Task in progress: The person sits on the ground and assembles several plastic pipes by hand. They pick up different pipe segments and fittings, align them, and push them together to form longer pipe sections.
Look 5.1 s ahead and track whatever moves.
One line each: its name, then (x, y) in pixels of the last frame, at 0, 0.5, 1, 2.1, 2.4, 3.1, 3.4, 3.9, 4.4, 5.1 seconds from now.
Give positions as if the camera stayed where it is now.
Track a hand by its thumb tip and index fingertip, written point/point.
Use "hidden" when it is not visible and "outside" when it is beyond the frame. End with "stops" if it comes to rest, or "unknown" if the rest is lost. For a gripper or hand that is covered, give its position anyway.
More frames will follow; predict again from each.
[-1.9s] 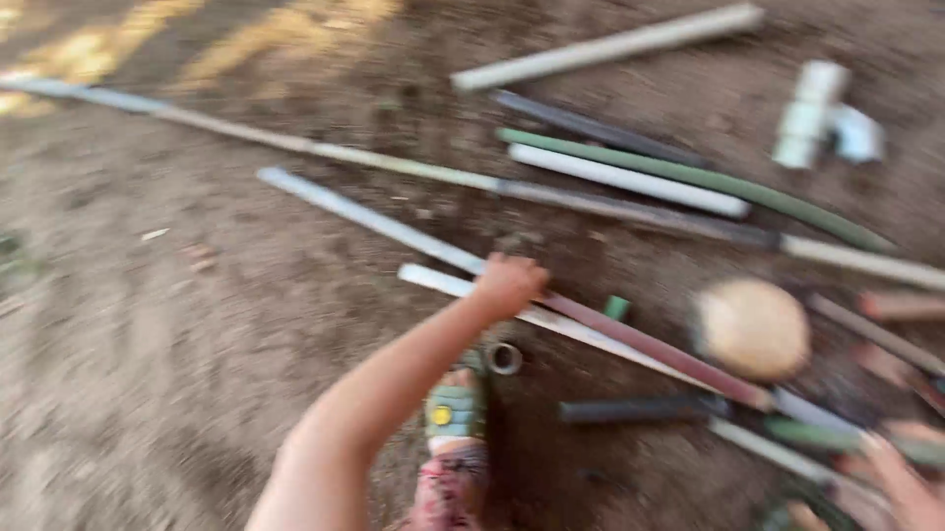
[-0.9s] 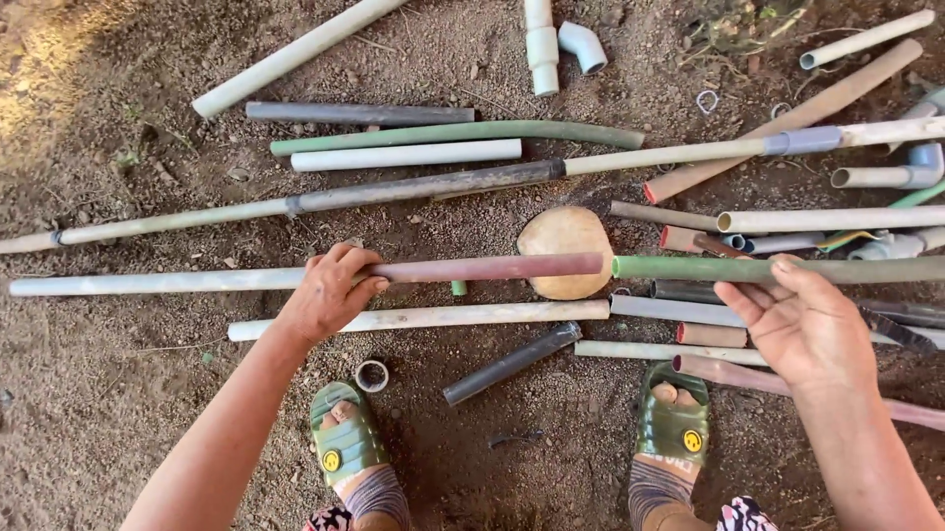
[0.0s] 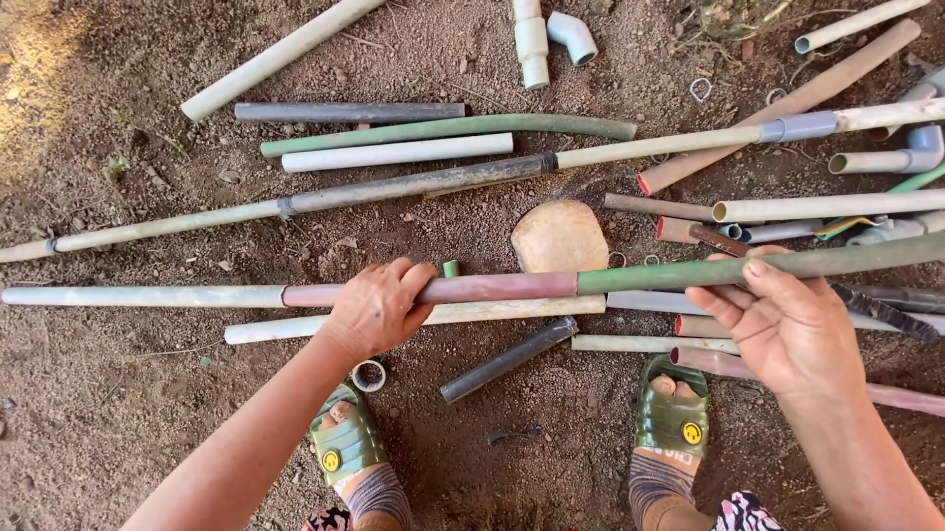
joined light blue and pink pipe: (291, 296) (285, 314) (275, 312) (278, 337) (188, 347) (61, 376) (25, 383) (70, 373) (8, 388) outside
long bright green pipe: (805, 265) (801, 274) (798, 273) (628, 325) (589, 309) (475, 300) (461, 296) (440, 299) (462, 303) (458, 280)
long stained white pipe: (428, 314) (428, 314) (428, 314) (428, 314) (428, 314) (428, 314) (428, 314) (428, 314) (437, 321) (584, 322)
left hand: (434, 301)/(430, 279) (427, 319)/(423, 313) (427, 305)/(415, 304) (384, 352)/(367, 335) (288, 352)/(279, 339) (212, 349)/(192, 342) (199, 348)/(168, 332) (319, 315)/(305, 291) (362, 335)/(363, 305) (346, 323)/(345, 298)
right hand: (746, 269)/(750, 258) (730, 285)/(739, 266) (706, 285)/(721, 263) unknown

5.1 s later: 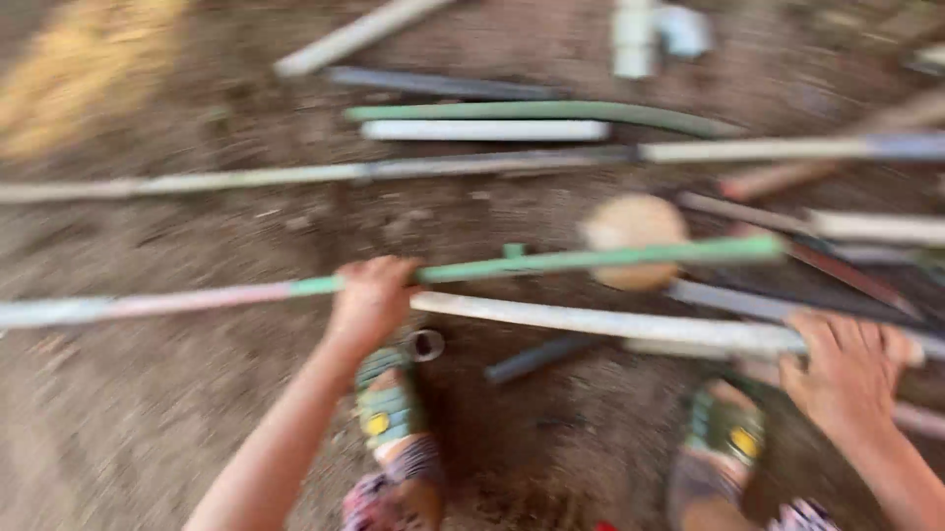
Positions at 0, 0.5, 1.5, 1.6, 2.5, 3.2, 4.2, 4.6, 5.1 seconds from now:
joined light blue and pink pipe: (115, 307) (161, 306) (153, 303) (154, 303) (161, 301) (168, 298) (173, 301) (155, 304) (163, 304)
long bright green pipe: (532, 265) (508, 261) (500, 274) (499, 274) (499, 280) (500, 277) (482, 273) (473, 277) (474, 278)
long stained white pipe: (650, 326) outside outside outside outside outside outside (940, 251) (940, 242)
left hand: (417, 292)/(420, 268) (428, 281)/(427, 266) (424, 293)/(430, 271) (425, 292)/(430, 272) (424, 298)/(428, 276) (431, 294)/(436, 271) (410, 288)/(416, 270) (444, 291)/(448, 269) (445, 290)/(450, 264)
right hand: (795, 358)/(792, 322) outside (817, 241)/(815, 230) (817, 238)/(812, 227) (810, 254)/(810, 240) (778, 254)/(767, 247) (763, 250)/(748, 246) (736, 258)/(721, 268) (822, 271)/(827, 234)

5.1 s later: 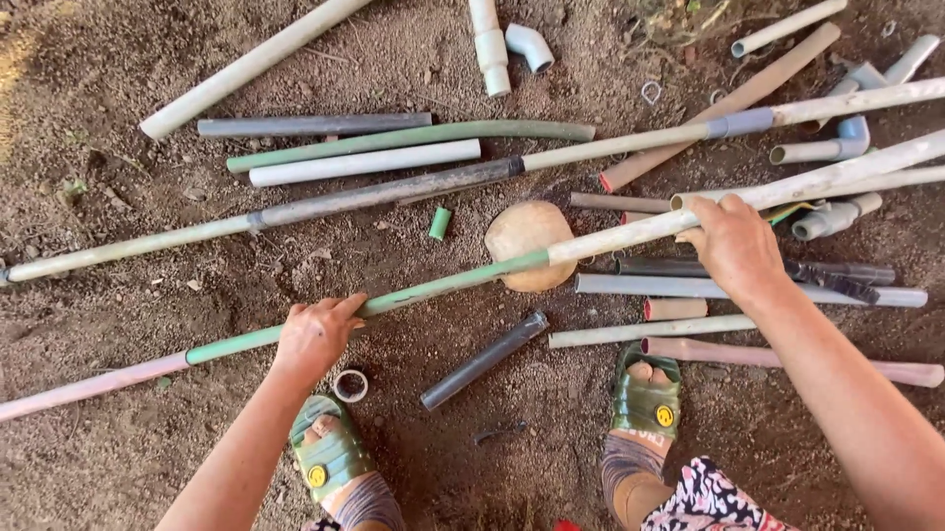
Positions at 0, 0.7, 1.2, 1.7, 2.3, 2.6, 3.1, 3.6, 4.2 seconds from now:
joined light blue and pink pipe: (22, 407) (37, 396) outside (77, 388) (84, 396) (73, 395) (90, 391) (97, 382) (129, 373)
long bright green pipe: (387, 302) (385, 294) (389, 294) (374, 298) (376, 296) (375, 312) (368, 295) (366, 284) (366, 285)
long stained white pipe: (760, 196) (747, 198) (760, 188) (763, 188) (798, 231) (755, 270) (803, 224) (747, 201) (747, 201)
left hand: (358, 321)/(360, 294) (360, 315)/(358, 297) (361, 318)/(358, 302) (353, 319)/(355, 295) (362, 328)/(358, 288) (355, 330)/(363, 302) (343, 313)/(349, 286) (351, 308)/(346, 269) (386, 328)/(383, 322)
right hand: (685, 236)/(684, 202) (674, 242)/(679, 210) (680, 244)/(679, 214) (677, 232)/(676, 205) (652, 266)/(655, 219) (659, 300)/(655, 265) (685, 256)/(671, 234) (684, 242)/(696, 222) (763, 255)/(761, 213)

